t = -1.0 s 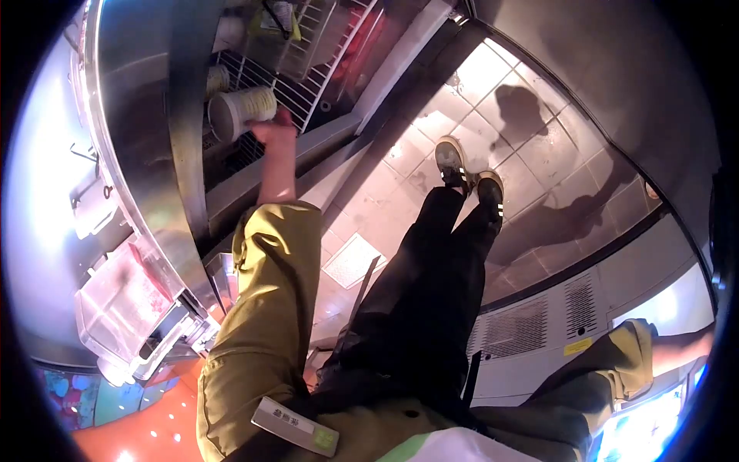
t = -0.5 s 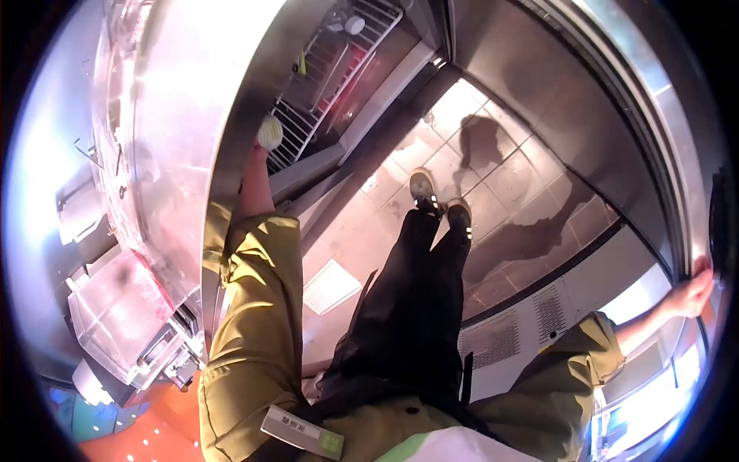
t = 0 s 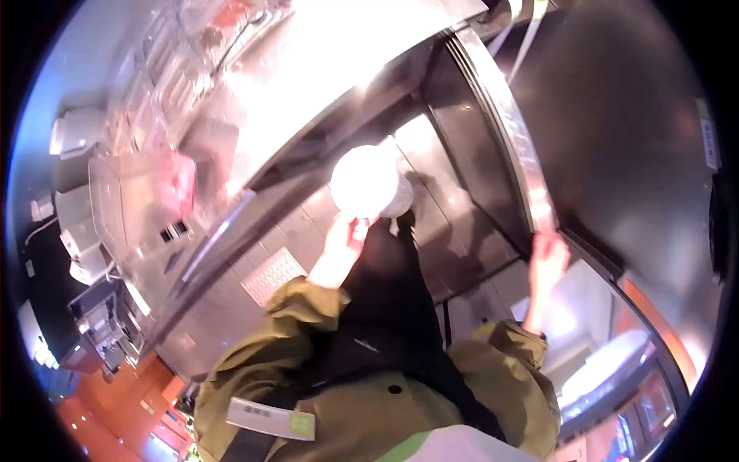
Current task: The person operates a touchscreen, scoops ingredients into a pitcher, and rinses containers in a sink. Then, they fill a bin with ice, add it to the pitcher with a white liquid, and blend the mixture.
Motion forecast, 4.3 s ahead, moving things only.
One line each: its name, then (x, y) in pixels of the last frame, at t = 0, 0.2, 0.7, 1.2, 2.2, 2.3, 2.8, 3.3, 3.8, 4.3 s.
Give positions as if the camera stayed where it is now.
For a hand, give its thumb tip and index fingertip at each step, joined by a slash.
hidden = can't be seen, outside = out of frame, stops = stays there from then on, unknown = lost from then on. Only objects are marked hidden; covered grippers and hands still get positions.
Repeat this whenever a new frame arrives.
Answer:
white plastic tub: (375, 187) (390, 249) (214, 155) (241, 113) (235, 58) (237, 55) (234, 55) (203, 56) (209, 59) (211, 92)
round white tub lid: (364, 181) (380, 247) (231, 138) (260, 109) outside outside (347, 2) stops
stainless steel fridge door: (491, 144) (460, 160) hidden hidden hidden hidden hidden hidden hidden hidden
black measuring spoon: hidden hidden (240, 43) (240, 43) (240, 43) (240, 43) (240, 43) (240, 43) (240, 43) (234, 57)
left hand: (357, 210)/(360, 201) (351, 283)/(352, 270) (204, 168)/(206, 169) (221, 80)/(249, 72) (206, 38)/(226, 31) (184, 46)/(202, 41) (206, 86)/(206, 106) (201, 101)/(205, 99) (194, 99)/(199, 102) (175, 135)/(183, 127)
right hand: (542, 238)/(550, 243) (450, 267)/(461, 266) (235, 92)/(230, 72) (200, 69)/(192, 82) outside outside (215, 13)/(224, 6) (188, 103)/(178, 98) (198, 75)/(185, 75) (218, 49)/(217, 51)

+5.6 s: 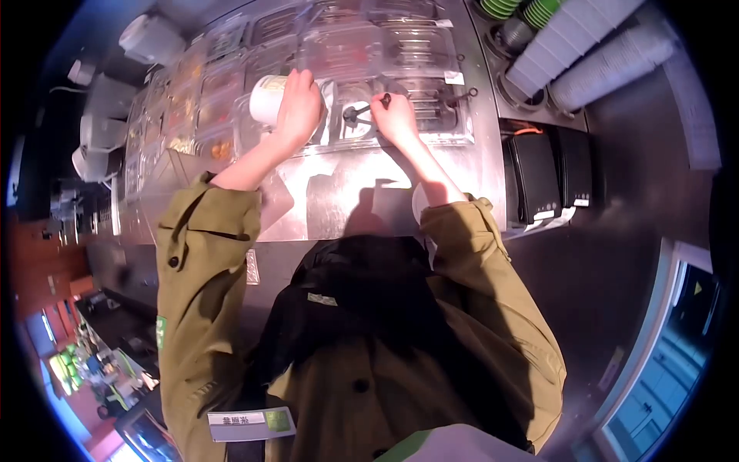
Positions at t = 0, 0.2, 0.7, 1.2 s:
white plastic tub: (281, 103) (299, 97) (314, 94) (295, 94)
black measuring spoon: (365, 109) (369, 109) (381, 115) (375, 129)
left hand: (315, 99)/(312, 94) (341, 104)/(339, 99) (353, 112)/(351, 105) (316, 86)/(311, 80)
right hand: (376, 102)/(374, 102) (378, 103)/(378, 102) (387, 115)/(384, 116) (391, 119)/(387, 123)

